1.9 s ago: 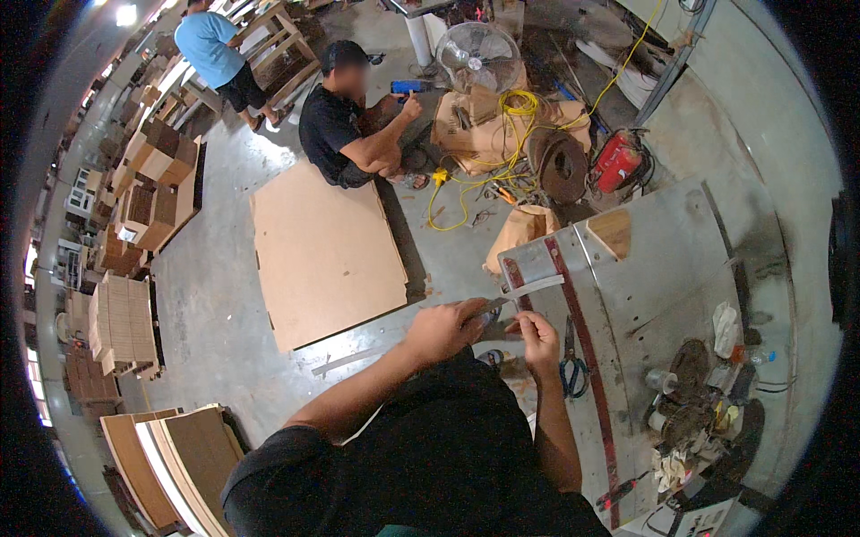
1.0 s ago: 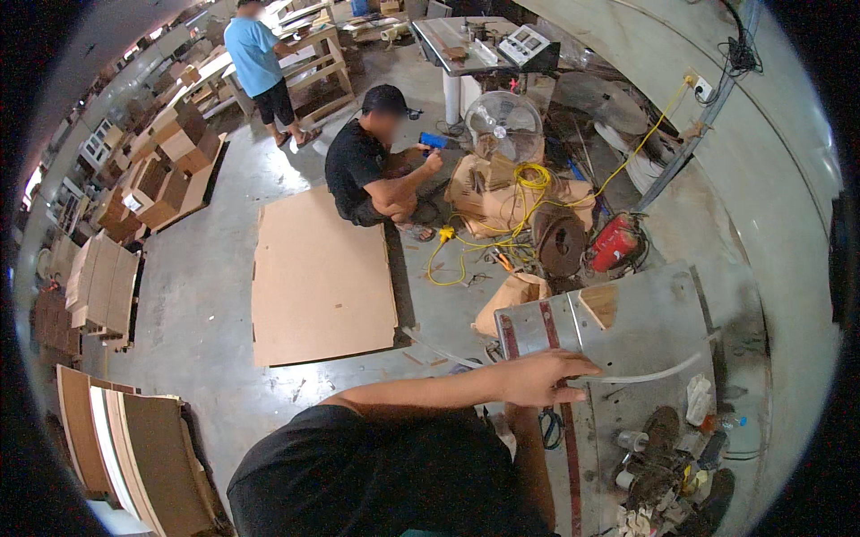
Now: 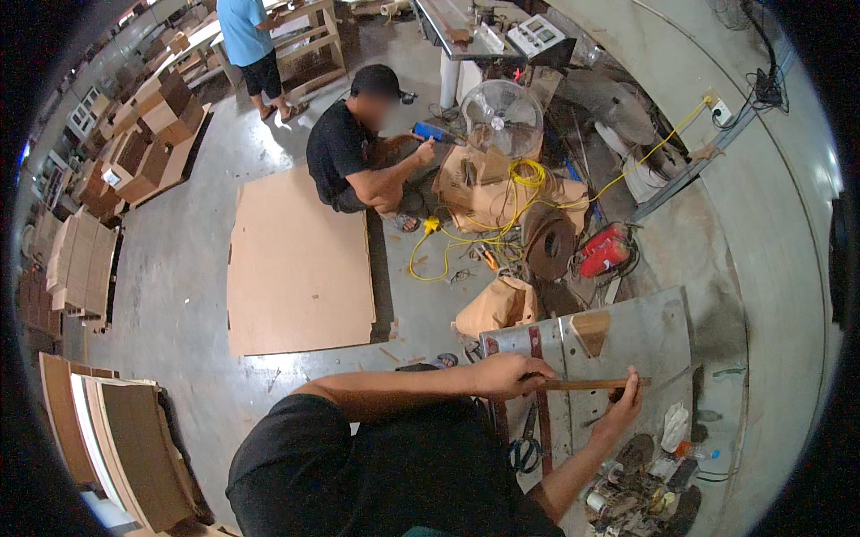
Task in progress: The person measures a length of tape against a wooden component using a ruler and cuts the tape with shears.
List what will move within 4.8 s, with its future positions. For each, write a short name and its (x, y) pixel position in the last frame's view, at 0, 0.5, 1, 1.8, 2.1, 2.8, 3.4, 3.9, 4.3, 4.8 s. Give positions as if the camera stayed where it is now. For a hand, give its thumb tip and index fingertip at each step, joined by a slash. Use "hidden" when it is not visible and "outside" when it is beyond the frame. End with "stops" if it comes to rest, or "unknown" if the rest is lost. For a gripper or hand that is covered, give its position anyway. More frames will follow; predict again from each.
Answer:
edge banding strip, wood-grain with white back: (554, 385) (564, 381) (575, 395) (623, 397) (634, 418) (641, 407) (652, 419) (673, 418) (640, 358) (562, 294)
small black hand tool: (617, 395) (599, 387) hidden hidden hidden hidden hidden hidden hidden hidden
left hand: (539, 382)/(553, 374) (550, 383)/(564, 374) (541, 400)/(543, 393) (535, 399)/(537, 398) (542, 395)/(543, 392) (569, 395)/(534, 410) (555, 395)/(547, 394) (557, 408)/(551, 399) (568, 401)/(590, 368) (566, 288)/(581, 304)
right hand: (638, 376)/(631, 367) (617, 372)/(611, 369) (656, 374)/(654, 364) (695, 386)/(694, 369) (701, 406)/(703, 385) (705, 406)/(705, 386) (706, 405)/(700, 386) (705, 409)/(700, 390) (626, 370)/(619, 360) (582, 365)/(580, 373)

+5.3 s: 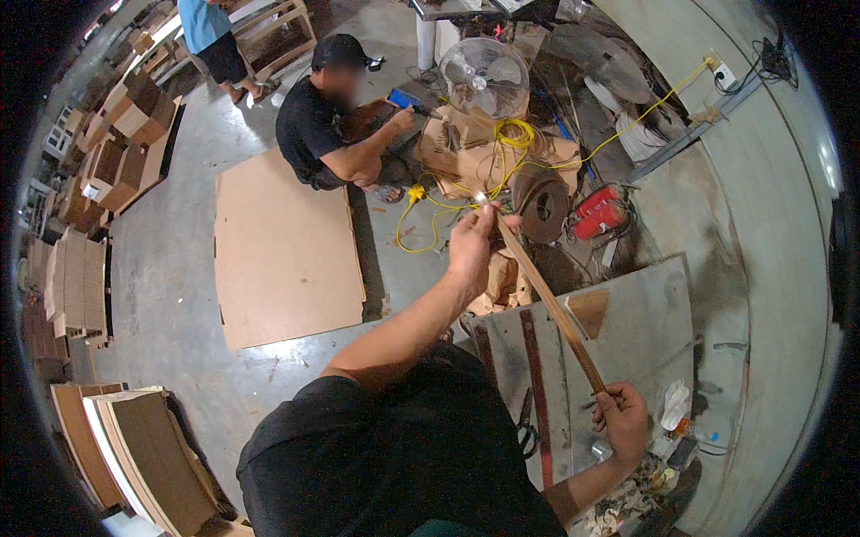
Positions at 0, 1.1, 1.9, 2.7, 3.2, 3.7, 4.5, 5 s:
edge banding strip, wood-grain with white back: (547, 295) (580, 330) (559, 340) (543, 336) (551, 341) (552, 343) (542, 338) (543, 342)
small black hand tool: hidden hidden hidden (631, 386) (635, 384) (639, 388) (636, 398) (634, 408)
left hand: (488, 205)/(501, 207) (479, 245)/(471, 238) (494, 279)/(495, 254) (551, 351)/(563, 334) (556, 355)/(568, 337) (554, 358)/(569, 337) (549, 353)/(562, 335) (551, 359)/(562, 343)
right hand: (603, 393)/(603, 394) (692, 407)/(689, 399) (622, 376)/(619, 366) (657, 365)/(649, 353) (663, 366)/(653, 352) (678, 380)/(660, 359) (666, 382)/(646, 376) (665, 385)/(645, 390)

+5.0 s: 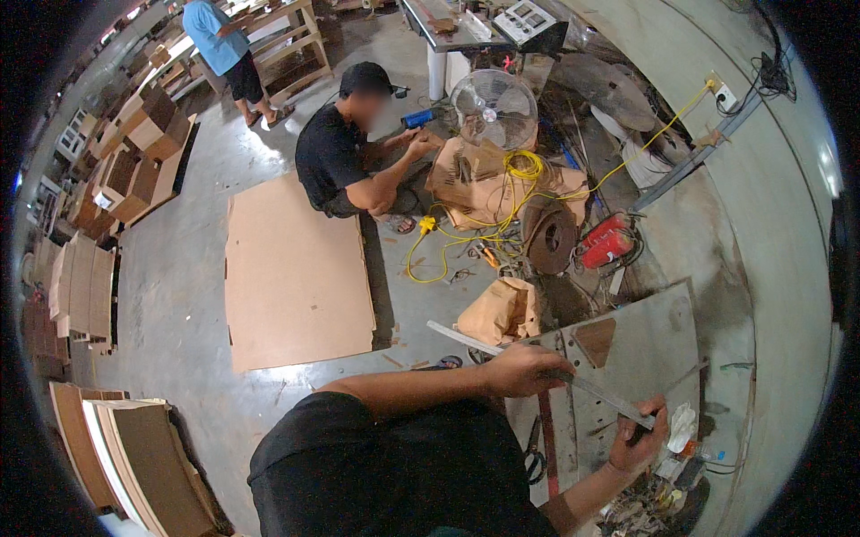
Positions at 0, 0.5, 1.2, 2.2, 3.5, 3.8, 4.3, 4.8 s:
small black hand tool: (640, 430) (643, 417) (635, 413) (641, 420) hidden hidden (626, 406) (627, 406)
right hand: (669, 407)/(650, 412) (675, 398)/(660, 387) (653, 393)/(647, 379) (665, 401)/(659, 383) (606, 376)/(601, 364) (607, 380)/(603, 369) (650, 385)/(646, 369) (648, 385)/(650, 367)

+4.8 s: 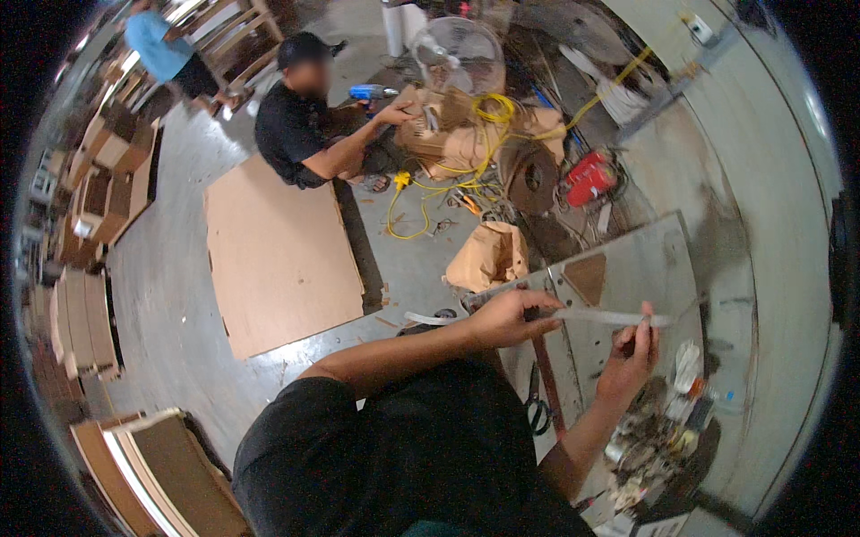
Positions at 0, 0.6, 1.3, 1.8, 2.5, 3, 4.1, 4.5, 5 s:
edge banding strip, wood-grain with white back: (544, 314) (532, 314) (519, 319) (498, 329) (450, 395) (467, 411) (440, 355) (423, 324) (457, 311)
dark-handled shears: (535, 403) (535, 403) (535, 403) (535, 403) (535, 393) (536, 389) (543, 392) (536, 401) (577, 359)
left hand: (556, 327)/(560, 310) (530, 324)/(530, 312) (537, 332)/(534, 323) (536, 346)/(538, 336) (479, 401)/(474, 389) (497, 425)/(496, 409) (471, 366)/(471, 352) (448, 336)/(450, 327) (485, 321)/(490, 304)
right hand: (645, 322)/(646, 303) (648, 346)/(650, 332) (616, 335)/(608, 329) (625, 349)/(611, 353) (543, 399)/(555, 390) (532, 400)/(554, 390) (547, 405)/(555, 408) (544, 400)/(540, 405) (577, 361)/(576, 366)

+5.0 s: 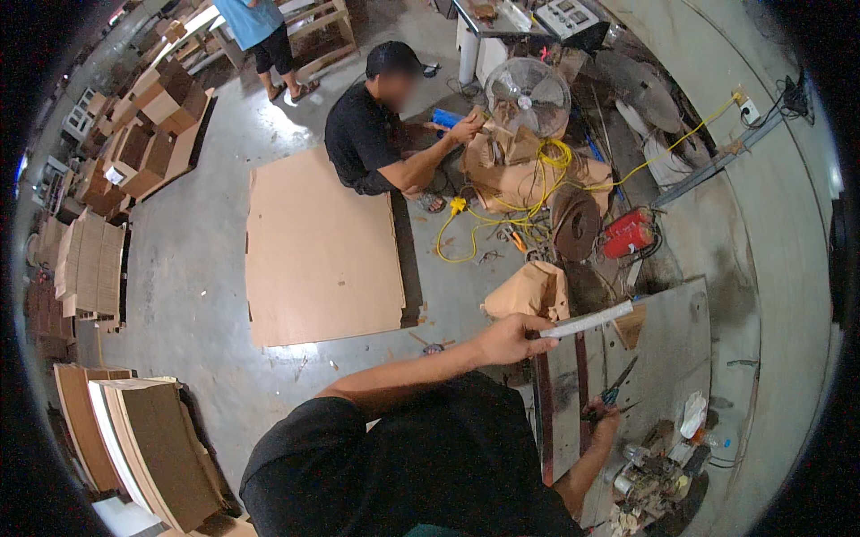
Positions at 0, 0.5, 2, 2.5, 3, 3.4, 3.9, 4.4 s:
edge banding strip, wood-grain with white back: (531, 336) (551, 350) (552, 344) (555, 339) (532, 320) (541, 331) (534, 333) (535, 338)
dark-handled shears: (609, 395) (591, 394) (590, 426) stops
triangular wooden piece: (629, 326) (629, 326) (629, 326) (629, 326) (618, 317) (606, 330) stops
left hand: (556, 347)/(559, 333) (579, 363)/(580, 347) (559, 355)/(557, 342) (562, 350)/(558, 337) (546, 325)/(540, 315) (551, 340)/(547, 327) (545, 343)/(540, 330) (545, 345)/(541, 333)
right hand: (605, 397)/(602, 403) (583, 396)/(590, 395) (587, 417)/(595, 420) (609, 347)/(631, 338) (601, 327)/(626, 297) (586, 323)/(620, 313) (580, 317)/(616, 316) (579, 325)/(612, 323)

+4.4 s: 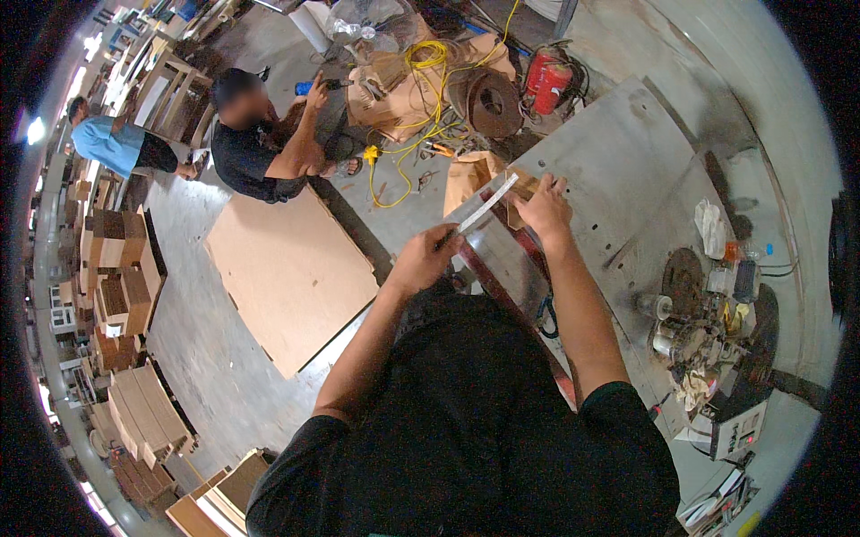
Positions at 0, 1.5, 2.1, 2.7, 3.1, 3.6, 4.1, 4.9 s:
edge banding strip, wood-grain with white back: (449, 238) (476, 231) (489, 249) (481, 249) (503, 252) (497, 245) (505, 243) (503, 239)
left hand: (461, 240)/(458, 229) (480, 234)/(485, 222) (487, 253)/(487, 247) (489, 251)/(489, 246) (503, 255)/(497, 251) (505, 249)/(497, 243) (509, 245)/(500, 243) (510, 243)/(501, 240)
right hand: (509, 197)/(551, 176) (560, 220)/(572, 204) (548, 235)/(542, 223) (527, 246)/(529, 240) (532, 264)/(541, 252) (529, 256)/(538, 242) (530, 252)/(540, 240) (528, 248)/(539, 236)

